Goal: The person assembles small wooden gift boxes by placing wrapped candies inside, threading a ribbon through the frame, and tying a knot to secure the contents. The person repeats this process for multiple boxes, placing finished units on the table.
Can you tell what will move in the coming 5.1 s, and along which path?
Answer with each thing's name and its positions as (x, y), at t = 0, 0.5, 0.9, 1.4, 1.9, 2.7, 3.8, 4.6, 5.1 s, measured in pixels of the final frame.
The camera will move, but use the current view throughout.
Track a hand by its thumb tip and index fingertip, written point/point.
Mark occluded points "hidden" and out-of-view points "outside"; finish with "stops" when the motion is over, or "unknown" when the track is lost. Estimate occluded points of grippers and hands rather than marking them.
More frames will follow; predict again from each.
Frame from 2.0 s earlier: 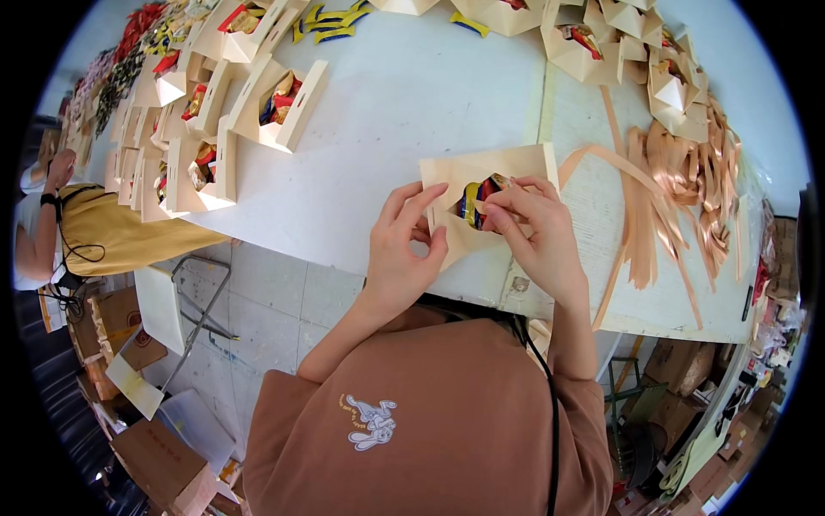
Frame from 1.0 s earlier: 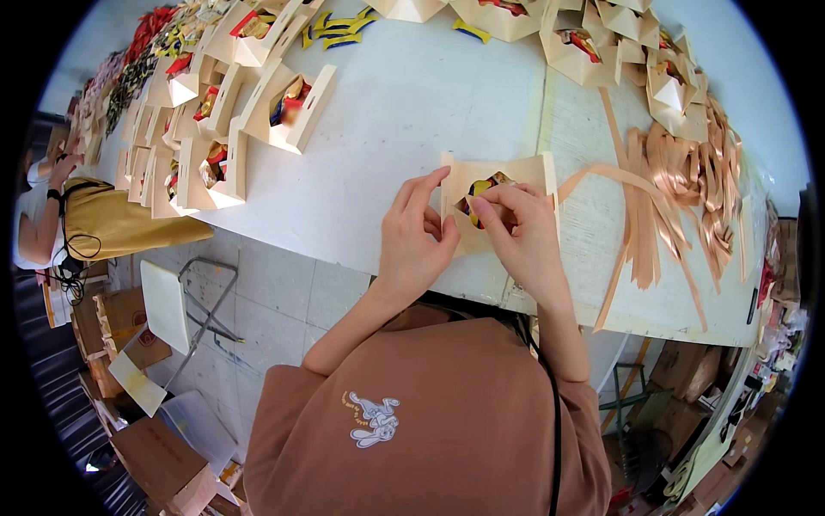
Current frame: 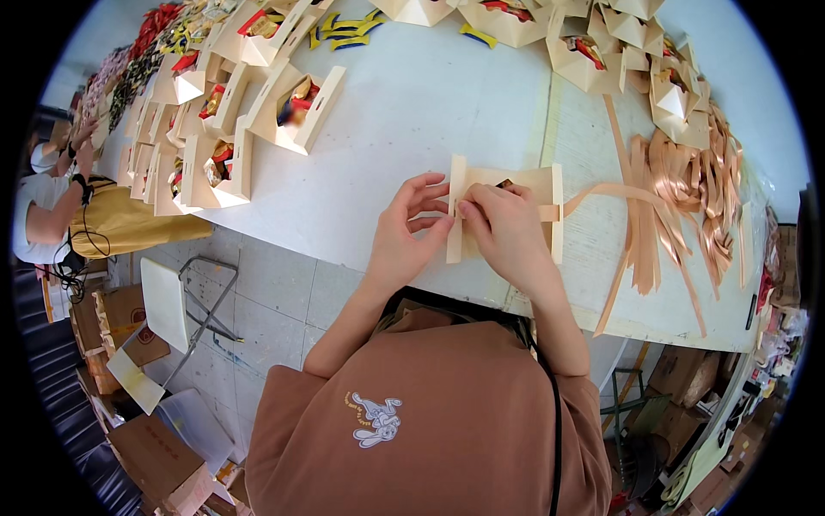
cream gift box with candies: (505, 206) (507, 208) (506, 211) (498, 210) (496, 210) (511, 227) (512, 210) (508, 228) (508, 233)
peach satin ribbon: (606, 190) (600, 190) (600, 195) (429, 194) (497, 208) (550, 184) (514, 201) (509, 226) (508, 224)
left hand: (451, 221)/(441, 178) (457, 224)/(455, 185) (445, 202)/(449, 190) (334, 185)/(334, 171) (434, 195)/(438, 200) (529, 212)/(535, 194) (468, 190)/(457, 198) (496, 232)/(500, 187) (489, 228)/(505, 173)
right hand: (465, 202)/(475, 213) (462, 203)/(474, 216) (458, 200)/(470, 211) (462, 188)/(474, 193) (552, 202)/(548, 208) (536, 184)/(550, 182) (594, 196)/(590, 196) (512, 234)/(541, 194) (489, 279)/(525, 185)

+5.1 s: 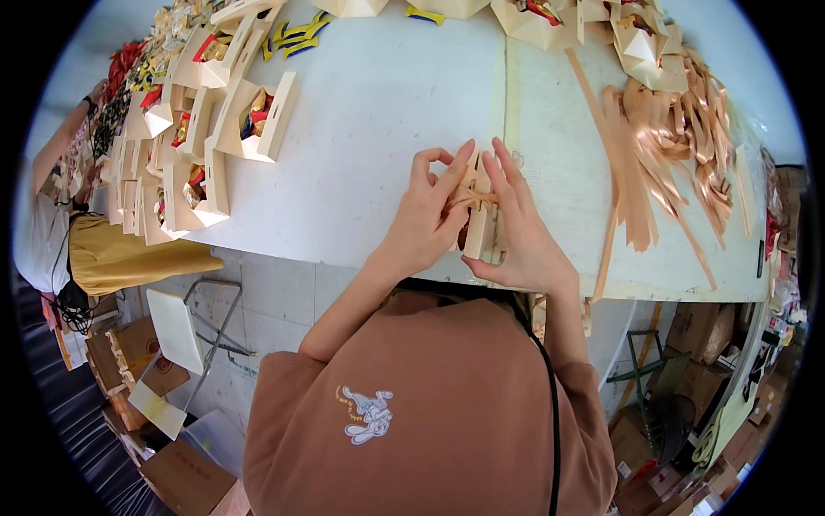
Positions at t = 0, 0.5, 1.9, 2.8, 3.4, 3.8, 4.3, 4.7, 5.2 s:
cream gift box with candies: (478, 206) (480, 201) (470, 200) (471, 203) (473, 202) (474, 196) (512, 237) (592, 349) hidden
peach satin ribbon: (477, 197) (477, 197) (475, 200) (483, 180) (482, 201) (498, 193) (517, 243) (606, 345) hidden
cream gift box with candies: (255, 116) (255, 116) (255, 116) (255, 116) (255, 116) (255, 116) (255, 116) (260, 112) (344, 140)
peach satin ribbon: (611, 172) (611, 172) (611, 172) (611, 172) (611, 172) (611, 172) (611, 172) (611, 172) (550, 181)
left hand: (460, 205)/(468, 146) (456, 205)/(469, 146) (445, 216)/(440, 222) (471, 193)/(465, 181) (472, 204)/(454, 199) (473, 201)/(449, 202) (482, 243)/(466, 224) (289, 137)/(272, 107) (372, 176)/(373, 163)
right hand: (468, 257)/(485, 154) (463, 265)/(490, 148) (499, 214)/(499, 206) (468, 163)/(490, 161) (487, 209)/(495, 202) (485, 210)/(496, 209) (555, 253)/(558, 260) (650, 352)/(664, 341) (566, 308)/(561, 287)

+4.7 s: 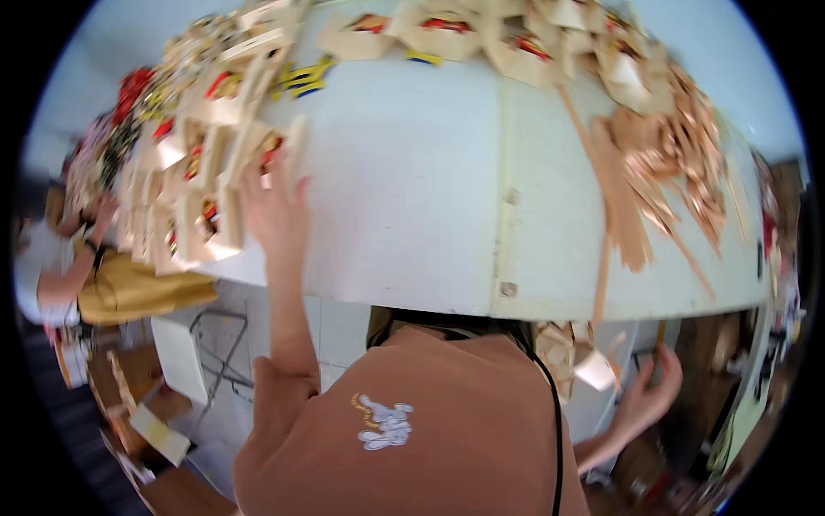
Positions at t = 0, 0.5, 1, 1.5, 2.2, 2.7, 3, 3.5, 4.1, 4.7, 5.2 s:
cream gift box with candies: (268, 155) (349, 182) (379, 172) (380, 173) (388, 177) (421, 189) (423, 186) (428, 183) (435, 184) (436, 187) (415, 201)
peach satin ribbon: (603, 196) (542, 211) (463, 164) (458, 171) (460, 170) (447, 182) (454, 177) (509, 171) (512, 171) (434, 177) (446, 189)
left hand: (296, 179)/(280, 150) (375, 216)/(376, 204) (404, 202)/(401, 195) (403, 199)/(400, 189) (426, 199)/(422, 192) (334, 182)/(329, 181) (349, 184)/(349, 183) (385, 194)/(381, 167) (378, 192)/(372, 165) (369, 198)/(374, 188) (334, 175)/(329, 188)
right hand: (652, 363)/(664, 349) (566, 330)/(560, 311) (443, 202)/(434, 211) (429, 199)/(430, 207) (441, 189)/(436, 202) (488, 159)/(501, 178) (466, 138)/(473, 125) (395, 171)/(403, 173) (386, 186)/(399, 185) (476, 150)/(483, 144) (544, 157)/(552, 165)

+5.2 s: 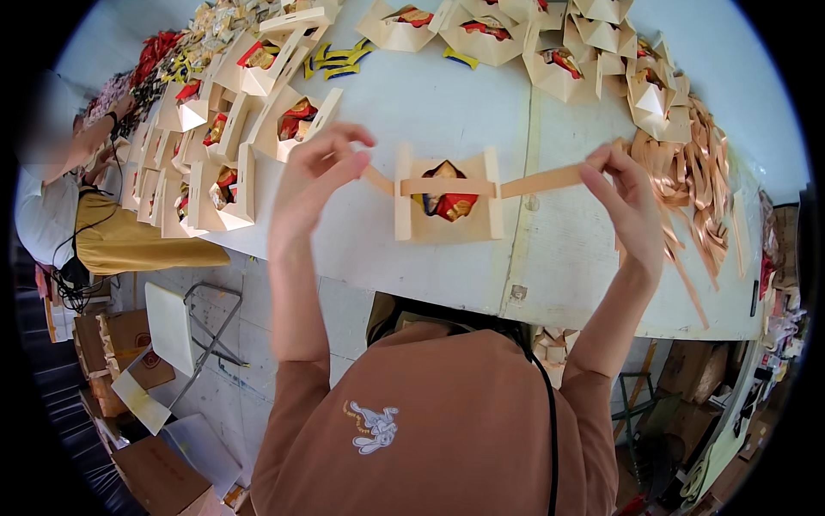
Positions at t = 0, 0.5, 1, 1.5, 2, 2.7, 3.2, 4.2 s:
cream gift box with candies: (449, 193) (466, 206) (464, 210) (460, 203) (474, 192) (469, 201) (468, 195) (465, 203)
peach satin ribbon: (477, 187) (494, 154) (459, 163) (484, 186) (474, 191) (467, 199) (467, 196) (470, 203)
left hand: (373, 156)/(365, 168) (481, 186)/(477, 166) (475, 162)/(463, 174) (468, 190)/(459, 197) (442, 204)/(434, 184) (472, 219)/(454, 171) (473, 210)/(457, 176) (431, 222)/(416, 229)
right hand: (575, 171)/(580, 179) (474, 148)/(480, 140) (482, 180)/(483, 185) (493, 153)/(481, 170) (504, 224)/(520, 184) (474, 251)/(490, 190) (470, 233)/(491, 182) (501, 219)/(497, 202)

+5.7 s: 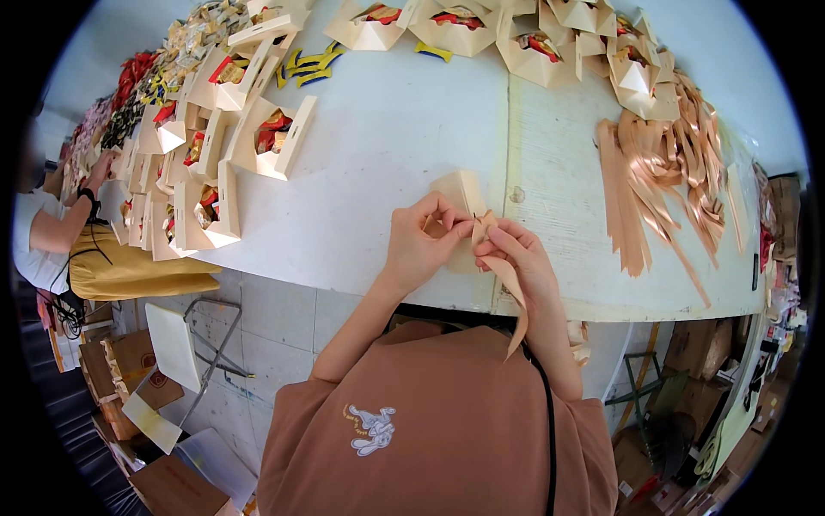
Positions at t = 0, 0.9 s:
right hand: (496, 227)/(481, 225) (483, 242)/(490, 240)

